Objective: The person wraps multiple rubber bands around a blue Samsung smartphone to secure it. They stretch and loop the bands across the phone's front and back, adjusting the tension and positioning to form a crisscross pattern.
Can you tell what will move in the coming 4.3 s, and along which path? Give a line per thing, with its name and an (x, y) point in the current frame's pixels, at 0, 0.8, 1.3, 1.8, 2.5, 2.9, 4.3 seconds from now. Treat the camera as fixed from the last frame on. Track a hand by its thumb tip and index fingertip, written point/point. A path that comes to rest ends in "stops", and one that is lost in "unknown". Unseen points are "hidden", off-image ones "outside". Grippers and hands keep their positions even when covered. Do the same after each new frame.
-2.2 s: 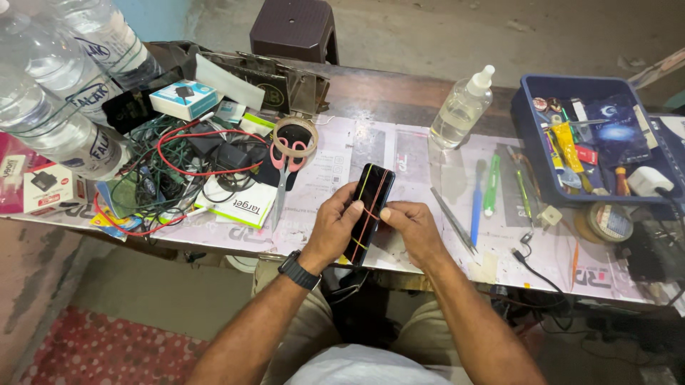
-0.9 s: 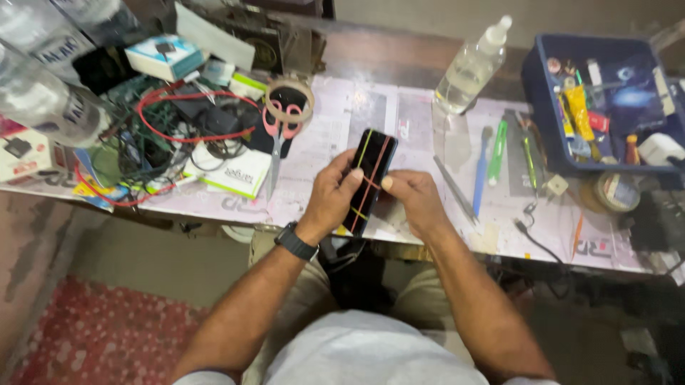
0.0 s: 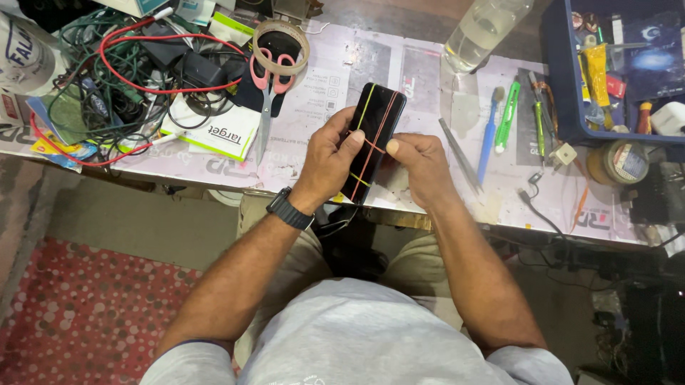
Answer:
blue Samsung smartphone with rubber bands: (370, 143) (371, 142) (371, 142) (371, 142) (395, 142) (384, 153) (361, 140)
left hand: (362, 133)/(365, 110) (362, 133)/(367, 110) (362, 132)/(367, 109) (362, 134)/(367, 111) (368, 156)/(383, 117) (369, 164)/(369, 130) (339, 158)/(339, 115)
right hand: (391, 147)/(378, 149) (390, 146)/(378, 148) (390, 145)/(378, 145) (392, 146)/(380, 150) (424, 131)/(402, 111) (426, 134)/(387, 132) (384, 142)/(380, 113)

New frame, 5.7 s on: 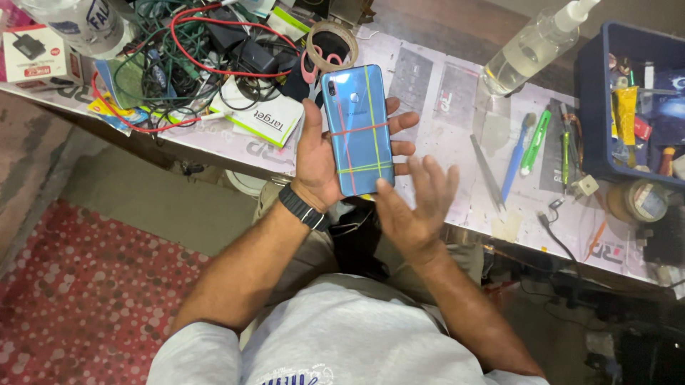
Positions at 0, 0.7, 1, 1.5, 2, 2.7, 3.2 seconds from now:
blue Samsung smartphone with rubber bands: (359, 129) (362, 132) (364, 132) (378, 136) (377, 142) (397, 139) (395, 141)
left hand: (298, 101)/(395, 100) (322, 96)/(401, 102) (326, 95)/(403, 105) (374, 128)/(373, 105) (366, 126)/(365, 110) (378, 131)/(383, 110) (378, 133)/(377, 110)
right hand: (379, 192)/(381, 181) (385, 183)/(391, 186) (384, 187)/(393, 192) (406, 181)/(420, 179) (422, 170)/(429, 165) (410, 153)/(417, 133) (411, 154)/(421, 131)

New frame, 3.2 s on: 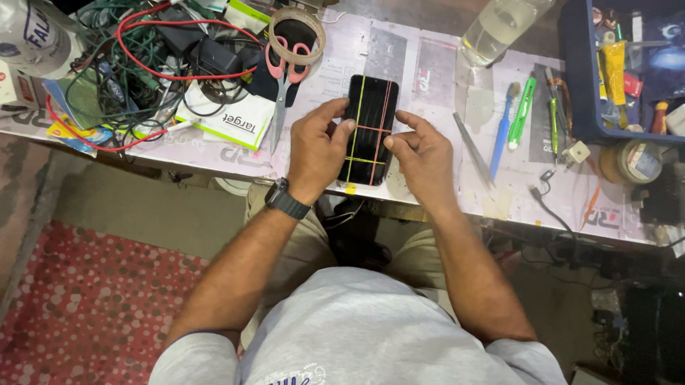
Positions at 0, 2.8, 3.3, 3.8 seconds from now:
left hand: (349, 123)/(346, 99) (352, 123)/(333, 141) (353, 120)/(335, 137) (356, 112)/(335, 131)

